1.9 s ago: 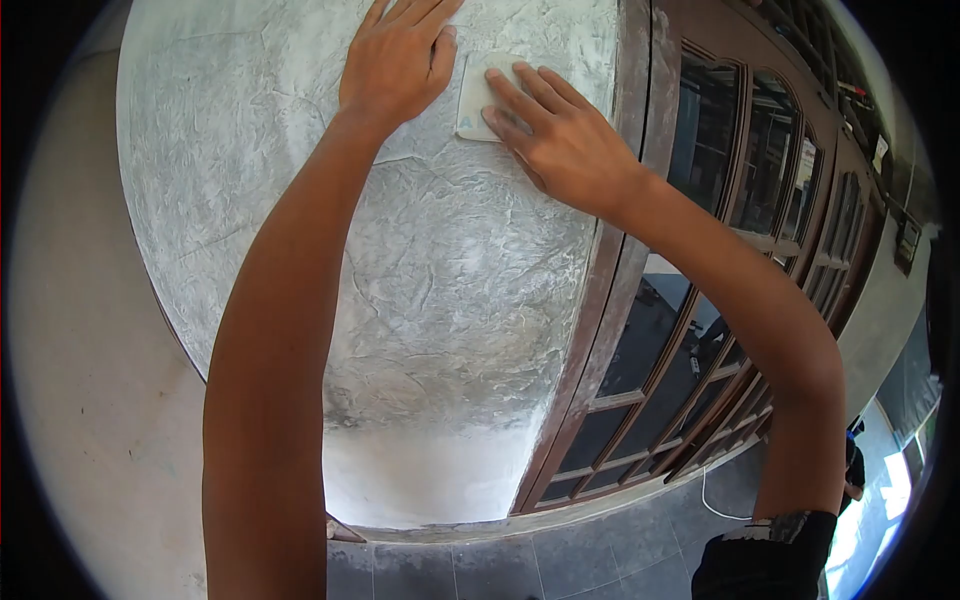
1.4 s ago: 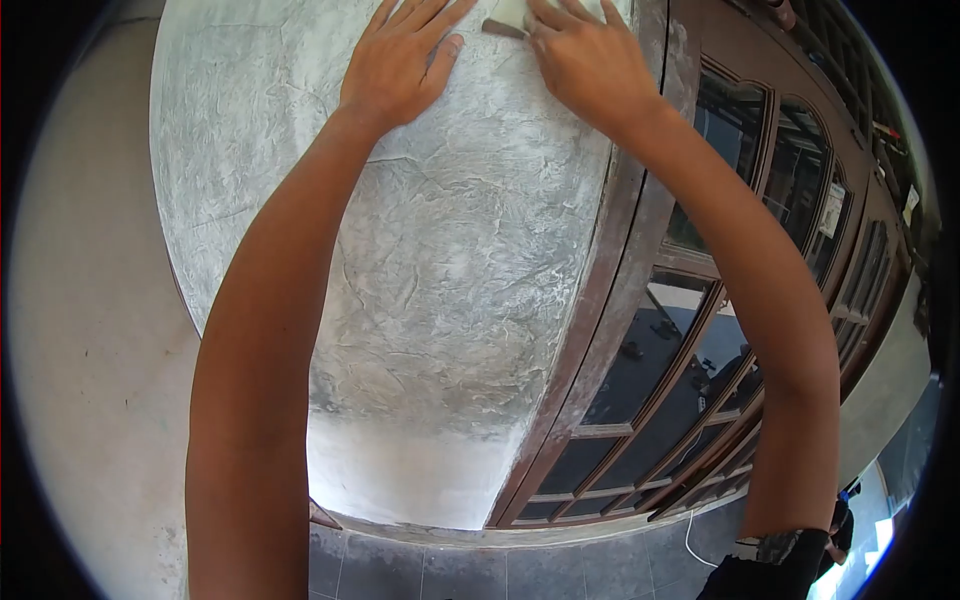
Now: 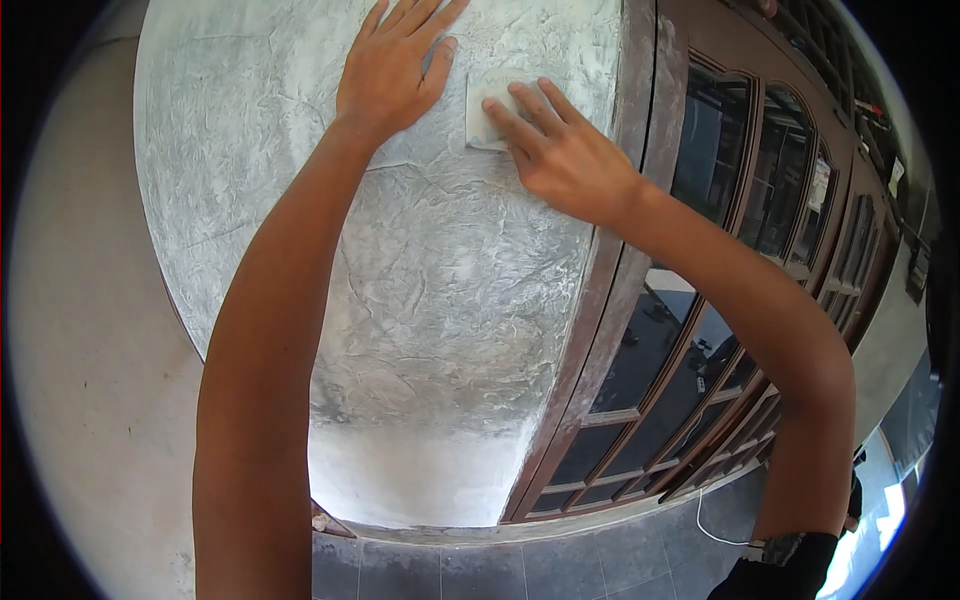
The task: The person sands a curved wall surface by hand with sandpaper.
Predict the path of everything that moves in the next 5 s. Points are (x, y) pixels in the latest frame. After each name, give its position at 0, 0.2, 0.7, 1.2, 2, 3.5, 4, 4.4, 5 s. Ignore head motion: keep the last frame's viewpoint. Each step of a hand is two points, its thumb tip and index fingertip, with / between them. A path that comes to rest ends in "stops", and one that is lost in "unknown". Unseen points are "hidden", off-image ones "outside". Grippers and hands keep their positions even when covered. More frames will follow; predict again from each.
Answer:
pale folded sandpaper sheet: (498, 109) (511, 10) (481, 94) (539, 2) (526, 18) (516, 67) (524, 85) (526, 96) (519, 20)
right hand: (525, 156)/(530, 150) (546, 49)/(549, 49) (507, 133)/(508, 125) (547, 29)/(546, 17) (526, 45)/(527, 28) (501, 113)/(495, 77) (507, 127)/(497, 93) (513, 129)/(506, 94) (502, 56)/(496, 26)

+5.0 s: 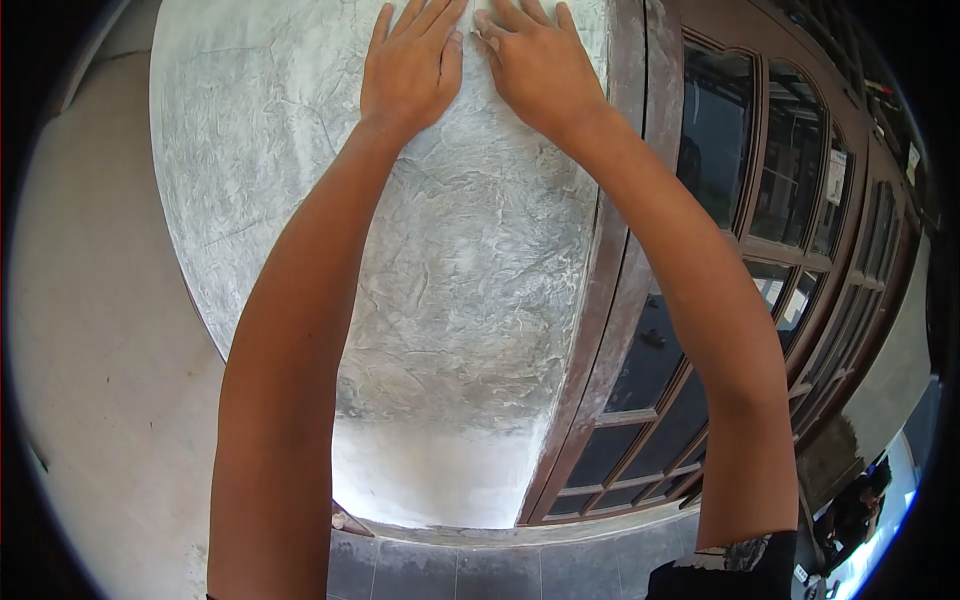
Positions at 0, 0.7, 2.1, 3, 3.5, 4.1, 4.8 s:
pale folded sandpaper sheet: (502, 12) (501, 3) (488, 56) (505, 35) (494, 74) (514, 47) (526, 16)
right hand: (489, 48)/(481, 20) (506, 32)/(495, 5) (482, 83)/(477, 59) (494, 64)/(495, 48) (491, 91)/(483, 69) (500, 73)/(494, 46) (513, 48)/(508, 22)

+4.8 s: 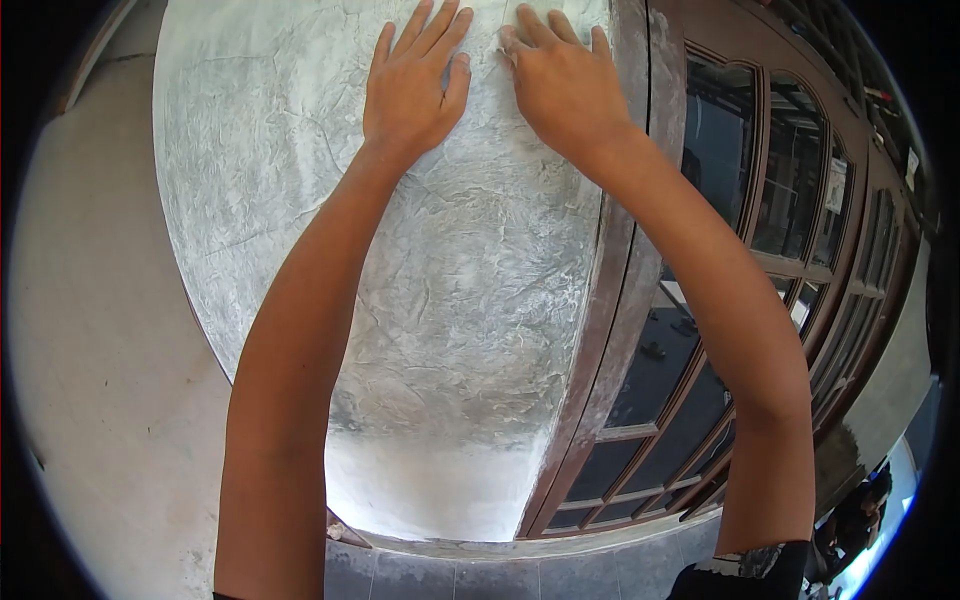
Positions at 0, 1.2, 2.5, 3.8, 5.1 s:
pale folded sandpaper sheet: (530, 30) (503, 119) (524, 22) (515, 29) (500, 20)
left hand: (454, 57)/(459, 10) (443, 54)/(458, 11) (437, 52)/(451, 12) (453, 46)/(461, 16) (493, 70)/outside
right hand: (517, 62)/(511, 36) (491, 155)/(485, 120) (503, 46)/(511, 27) (511, 70)/(499, 37) (507, 50)/(495, 6)

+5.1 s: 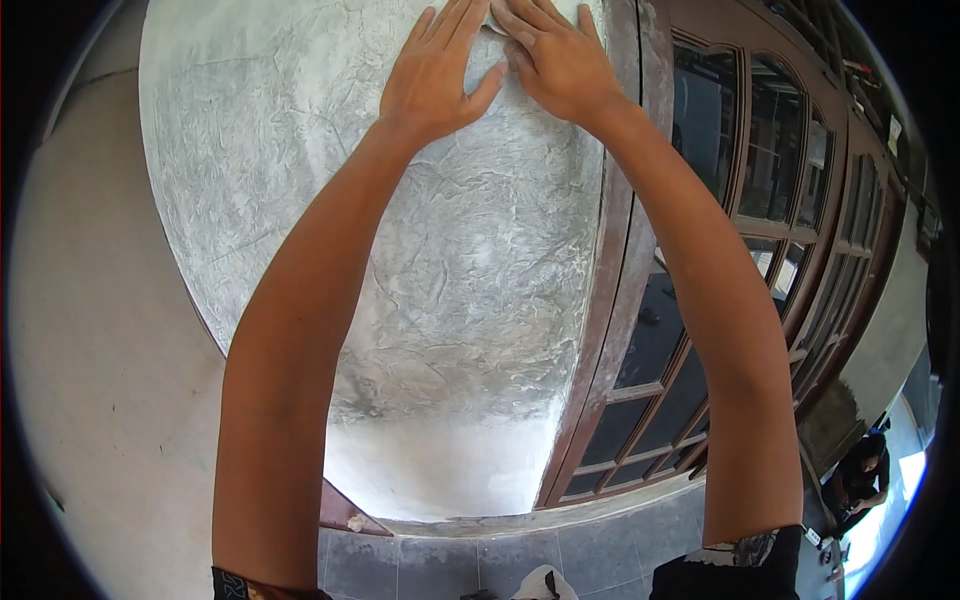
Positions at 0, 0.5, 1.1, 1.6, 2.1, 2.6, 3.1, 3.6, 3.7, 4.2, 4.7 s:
pale folded sandpaper sheet: (502, 15) (526, 88) (524, 19) (526, 28) (523, 97) (519, 29) (515, 17) (528, 90) (520, 80) (518, 68) (517, 56)
left hand: (498, 63)/outside (551, 121)/(544, 85) (541, 39)/(521, 6) (543, 51)/(522, 18) (545, 128)/(531, 89) (534, 57)/(526, 21) (540, 37)/(526, 2) (555, 124)/(539, 88) (547, 114)/(532, 76) (541, 31)/outside (540, 80)/(533, 41)
right hand: (509, 43)/(495, 1) (586, 53)/(570, 10) (586, 52)/(573, 20) (587, 53)/(569, 23) (587, 61)/(572, 26) stops

